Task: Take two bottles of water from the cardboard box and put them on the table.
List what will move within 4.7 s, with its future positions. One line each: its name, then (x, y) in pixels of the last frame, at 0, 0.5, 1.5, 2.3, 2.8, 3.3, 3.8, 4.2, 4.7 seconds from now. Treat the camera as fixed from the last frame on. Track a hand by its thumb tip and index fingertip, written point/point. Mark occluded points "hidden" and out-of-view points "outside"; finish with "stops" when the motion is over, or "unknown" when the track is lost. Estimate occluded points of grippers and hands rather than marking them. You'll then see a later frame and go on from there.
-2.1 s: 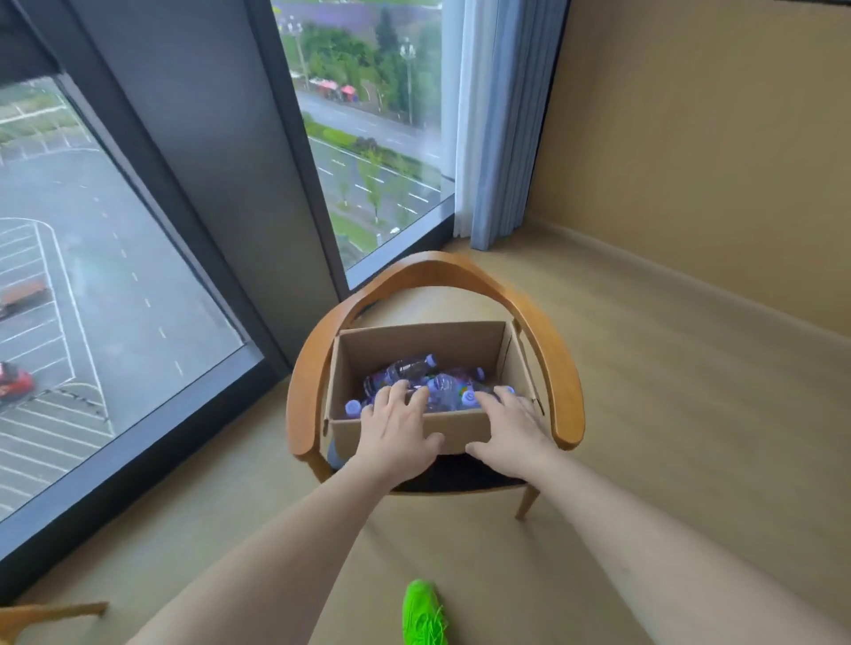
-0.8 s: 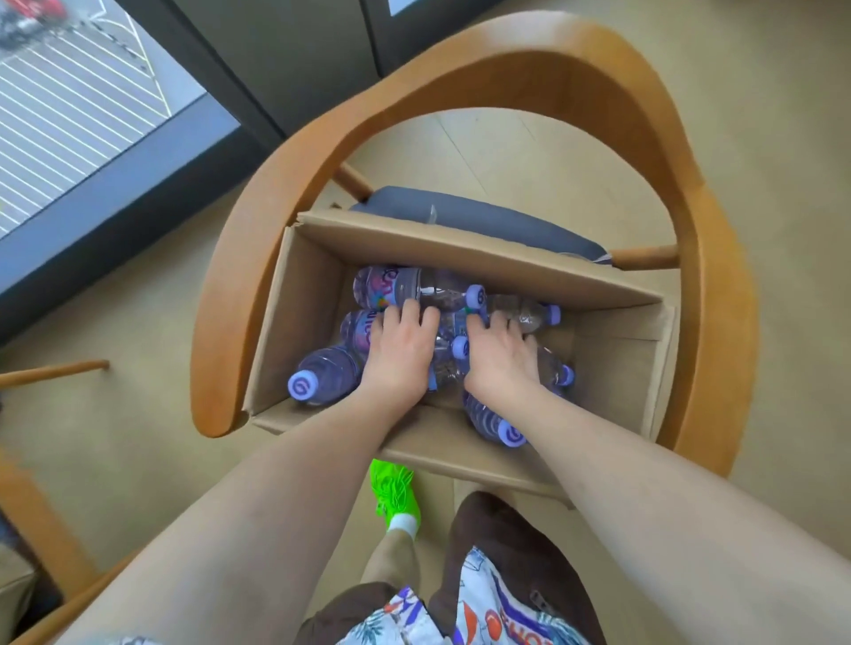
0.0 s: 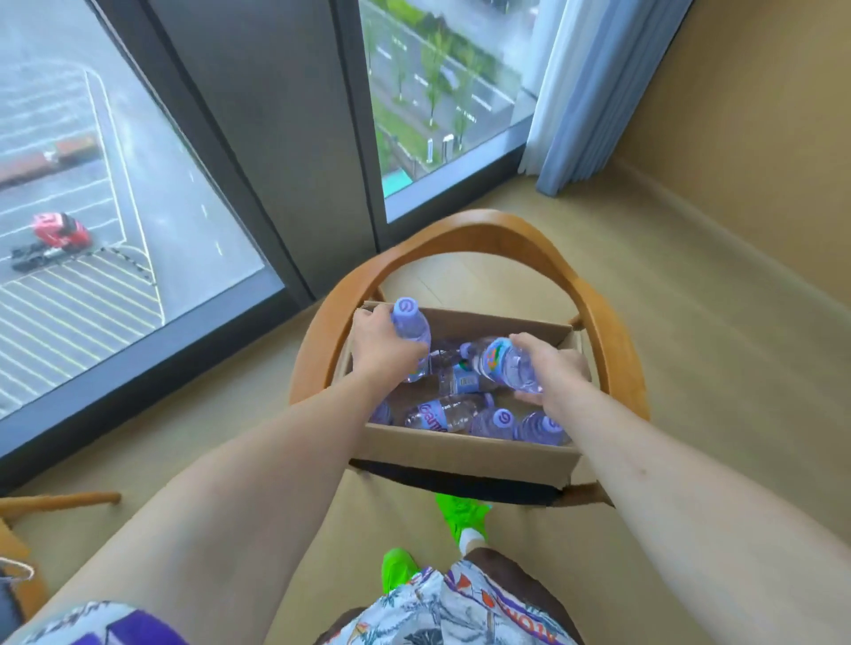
clear water bottle with purple cap: (411, 339) (348, 259) hidden hidden hidden hidden hidden hidden hidden
clear water bottle with purple cap: (508, 363) (488, 250) hidden hidden hidden hidden hidden hidden hidden
left hand: (420, 345)/(401, 326) (384, 239)/(319, 227) unknown
right hand: (508, 336)/(527, 356) (491, 302)/(442, 262) unknown

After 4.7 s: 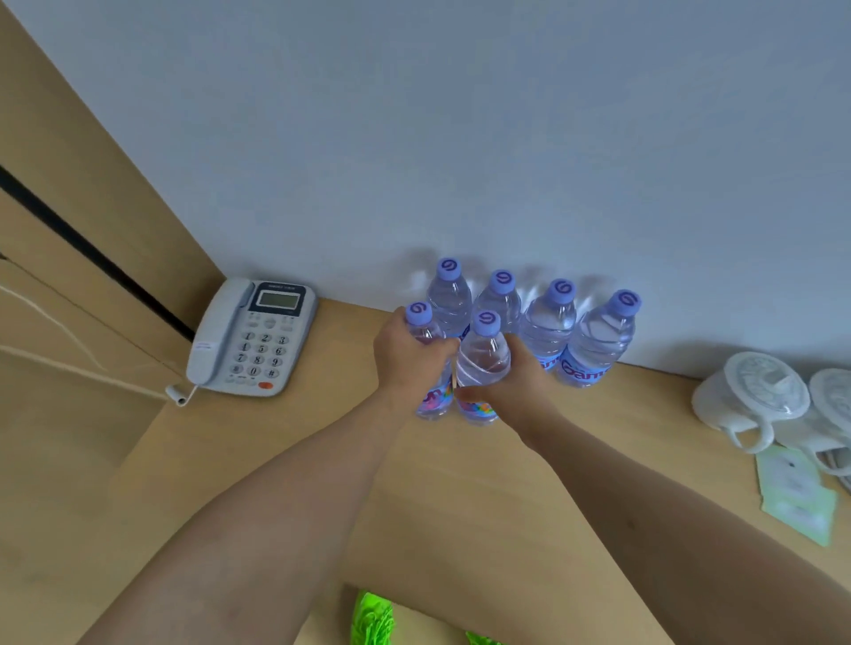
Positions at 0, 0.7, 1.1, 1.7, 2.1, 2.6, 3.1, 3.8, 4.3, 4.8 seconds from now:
clear water bottle with purple cap: (428, 362) (422, 358) (427, 348) (422, 353) (428, 354) (426, 353) (424, 352) (411, 355) (400, 359) hidden
clear water bottle with purple cap: (483, 368) (481, 369) (479, 362) (477, 364) (481, 366) (477, 366) (473, 366) (464, 367) (452, 397) hidden
left hand: (453, 345)/(434, 333) (439, 358)/(428, 348) (453, 354)/(432, 320) (448, 354)/(415, 329) (461, 356)/(423, 324) (446, 352)/(437, 335) (446, 352)/(419, 337) (443, 339)/(419, 290) (602, 398)/(593, 313) unknown
right hand: (456, 397)/(479, 349) (458, 386)/(507, 349) (476, 387)/(498, 344) (481, 382)/(505, 342) (482, 377)/(510, 339) (472, 371)/(500, 337) (475, 373)/(495, 338) (473, 372)/(504, 325) (598, 455)/(681, 388) unknown

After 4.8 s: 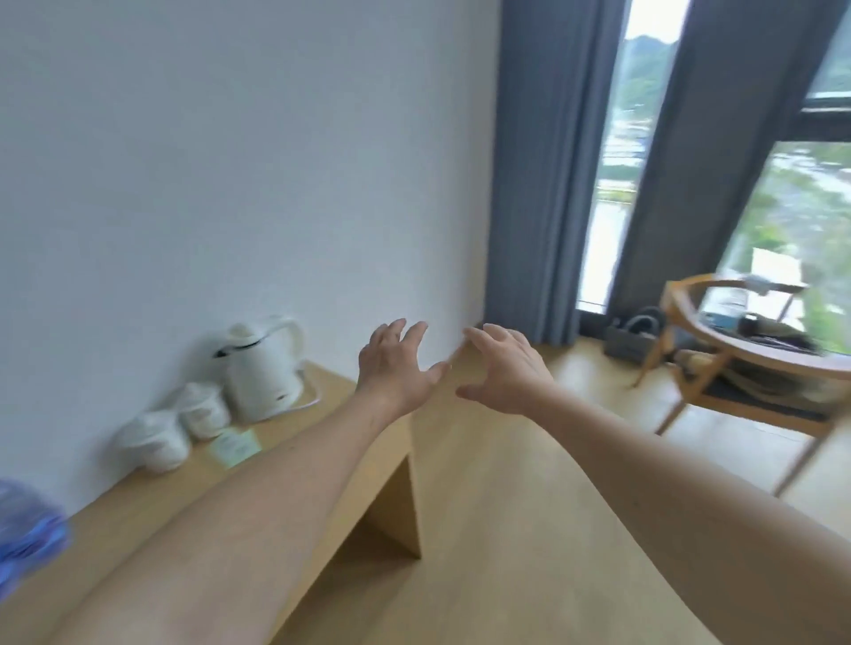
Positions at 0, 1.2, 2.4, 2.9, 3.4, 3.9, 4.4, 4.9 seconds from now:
left hand: (445, 360)/(419, 321) outside outside outside outside outside outside outside
right hand: (453, 386)/(467, 325) outside outside outside outside outside outside outside

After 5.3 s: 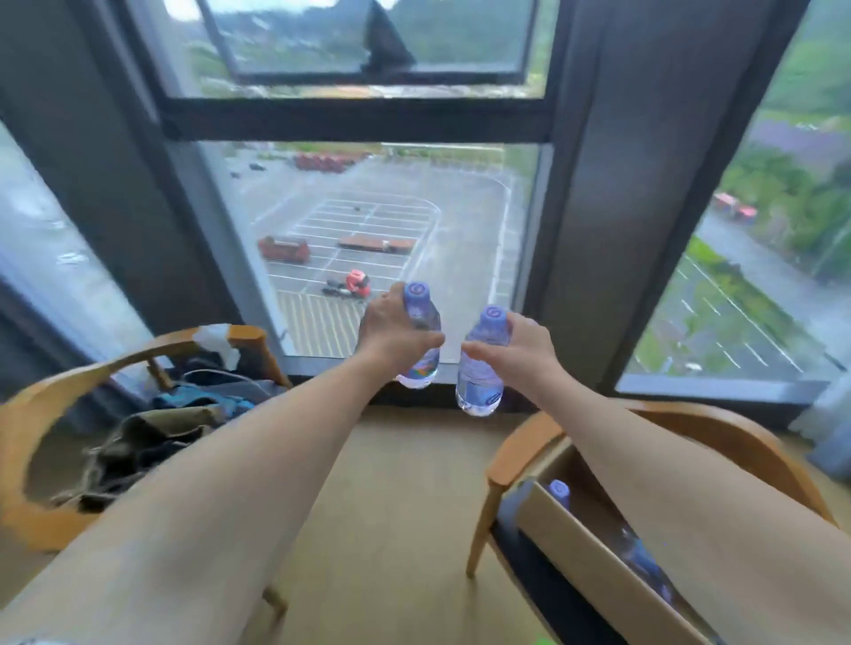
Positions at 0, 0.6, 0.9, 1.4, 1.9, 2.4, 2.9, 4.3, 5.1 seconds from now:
clear water bottle with purple cap: (418, 336) outside outside hidden hidden hidden hidden hidden hidden
clear water bottle with purple cap: (484, 362) outside outside hidden hidden hidden hidden hidden hidden
left hand: (439, 334)/(416, 309) outside outside unknown
right hand: (466, 348)/(480, 344) outside outside unknown

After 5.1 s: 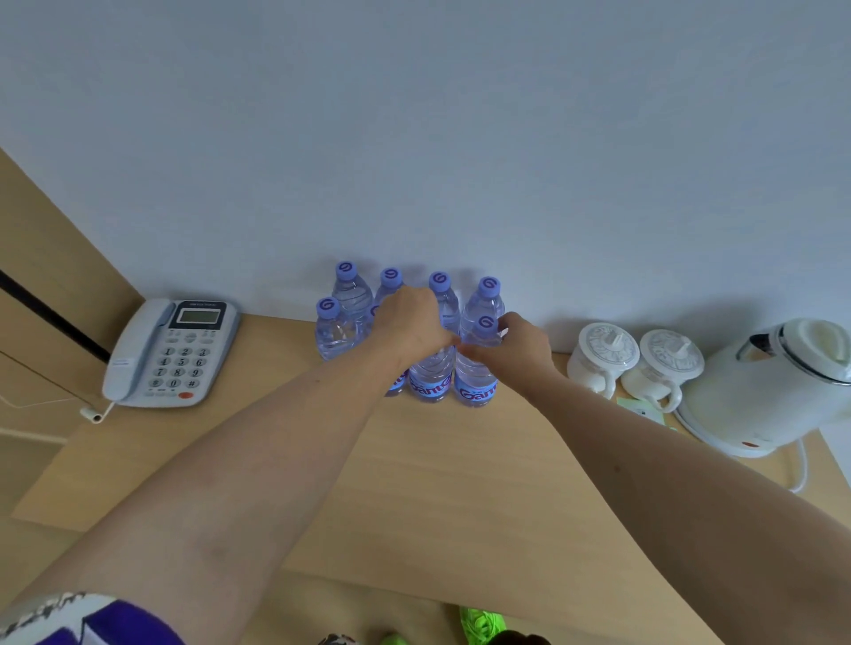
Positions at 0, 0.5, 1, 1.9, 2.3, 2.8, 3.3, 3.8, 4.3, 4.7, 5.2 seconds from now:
clear water bottle with purple cap: (429, 362) (429, 358) (430, 361) (416, 349) stops
clear water bottle with purple cap: (479, 362) (477, 360) (477, 360) (463, 351) stops
left hand: (455, 338)/(427, 326) (438, 334)/(420, 320) (441, 337)/(426, 324) (739, 473)/(732, 402) unknown
right hand: (462, 342)/(488, 335) (466, 342)/(486, 339) (468, 345)/(488, 342) (785, 522)/outside unknown

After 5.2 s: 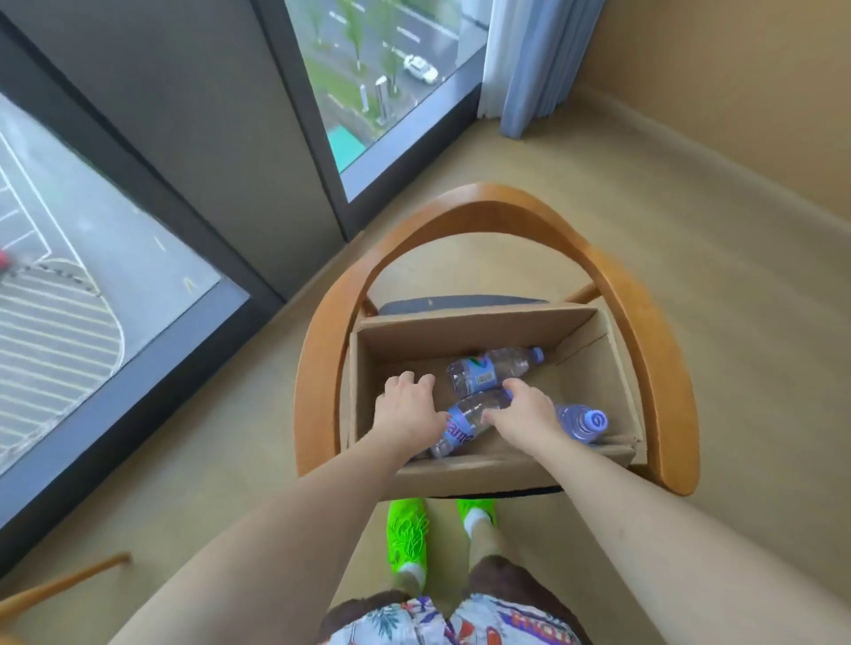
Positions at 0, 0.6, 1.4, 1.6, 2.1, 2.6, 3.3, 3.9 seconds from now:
clear water bottle with purple cap: (465, 422) (474, 417) (472, 388) (478, 351) (806, 392) hidden hidden hidden
clear water bottle with purple cap: (493, 368) (494, 368) (528, 355) (548, 339) outside hidden hidden hidden
left hand: (446, 410)/(427, 381) (488, 444)/(455, 409) (467, 417)/(450, 391) (471, 389)/(453, 354) (797, 458)/(759, 368) unknown
right hand: (482, 410)/(501, 388) (487, 344)/(496, 366) (501, 350)/(531, 345) (520, 341)/(554, 328) (823, 449)/outside unknown

